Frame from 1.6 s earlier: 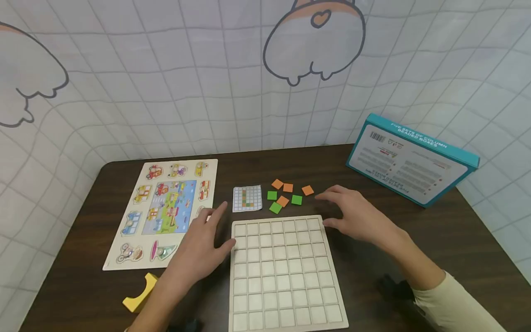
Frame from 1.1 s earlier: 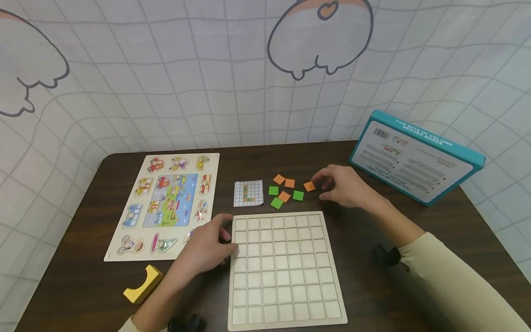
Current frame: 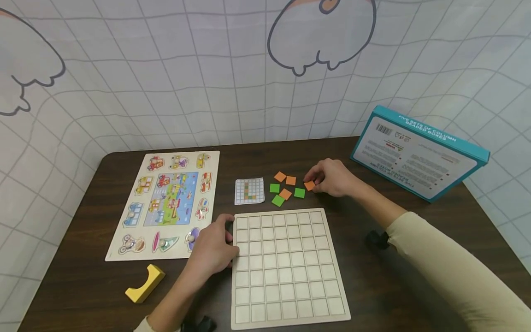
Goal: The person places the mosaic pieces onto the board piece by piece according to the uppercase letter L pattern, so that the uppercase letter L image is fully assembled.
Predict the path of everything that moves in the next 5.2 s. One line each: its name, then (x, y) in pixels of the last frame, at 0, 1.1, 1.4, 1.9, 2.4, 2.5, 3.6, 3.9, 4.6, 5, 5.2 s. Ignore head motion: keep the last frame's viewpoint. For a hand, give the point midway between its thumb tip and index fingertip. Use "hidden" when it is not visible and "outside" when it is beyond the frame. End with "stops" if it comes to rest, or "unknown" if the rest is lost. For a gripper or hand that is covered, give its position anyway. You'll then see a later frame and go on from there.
orange square mosaic tile: (309, 185) (313, 186) (313, 185) (311, 190) (295, 202) (290, 207) (271, 230) stops
right hand: (307, 185) (312, 185) (313, 185) (309, 191) (296, 204) (290, 208) (272, 229) stops

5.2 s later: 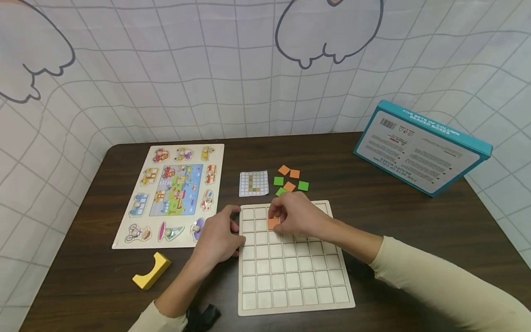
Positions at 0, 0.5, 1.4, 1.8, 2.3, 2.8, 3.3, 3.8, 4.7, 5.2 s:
green square mosaic tile: (303, 185) (303, 185) (303, 185) (303, 185) (302, 186) (302, 187) (304, 185) (303, 185) (298, 195) (294, 207)
right hand: (273, 222) (275, 217) (296, 188) (302, 185) (300, 187) (300, 186) (301, 184) (302, 184) (297, 196) (292, 206)

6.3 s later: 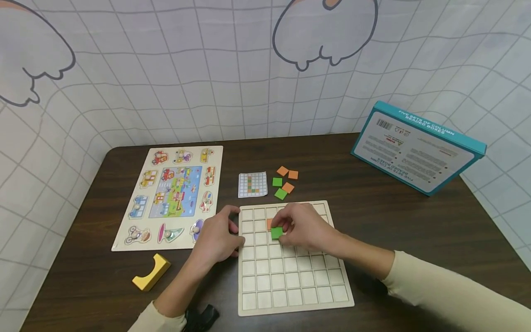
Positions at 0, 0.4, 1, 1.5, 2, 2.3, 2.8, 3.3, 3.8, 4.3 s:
right hand: (276, 232) (275, 234) (274, 235) (273, 235) (275, 228) (278, 219) (287, 201) (289, 188) stops

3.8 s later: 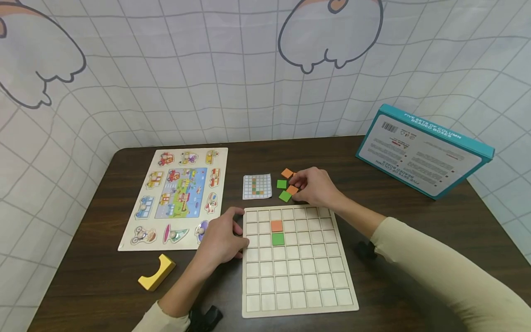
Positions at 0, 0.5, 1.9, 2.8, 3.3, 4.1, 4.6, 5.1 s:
orange square mosaic tile: (292, 190) (295, 189) (296, 202) (288, 226) (282, 241) (279, 252) stops
right hand: (291, 191) (293, 190) (294, 202) (290, 225) (283, 240) (277, 251) (277, 250) (276, 242)

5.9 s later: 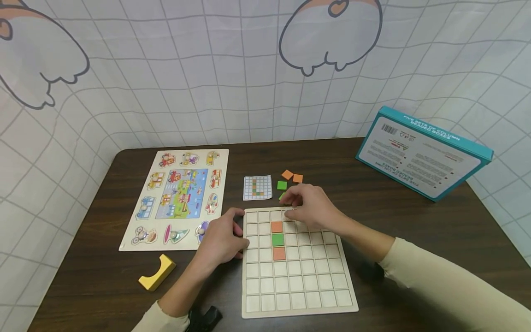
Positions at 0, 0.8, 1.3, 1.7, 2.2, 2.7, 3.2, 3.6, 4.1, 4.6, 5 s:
green square mosaic tile: (281, 196) (284, 197) (285, 196) (285, 197) (286, 198) (287, 204) (287, 214) (285, 223) (285, 235) (284, 244) (283, 253)
right hand: (283, 208) (284, 197) (284, 197) (284, 197) (285, 197) (286, 203) (286, 214) (284, 223) (284, 234) (282, 244) (283, 251)

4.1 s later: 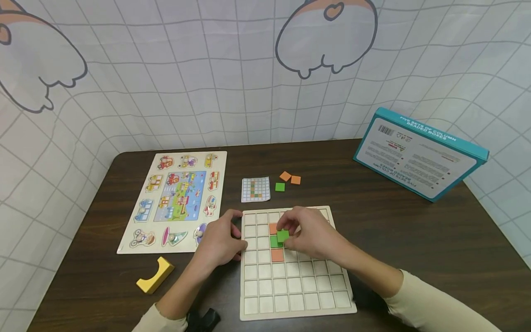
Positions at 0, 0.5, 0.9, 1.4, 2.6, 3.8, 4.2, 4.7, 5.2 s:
green square mosaic tile: (283, 236) (281, 246) (281, 254) (279, 262) (278, 269) stops
right hand: (282, 235) (280, 245) (281, 253) (280, 259) (280, 265) (286, 240) (289, 218) (295, 191) (294, 181)

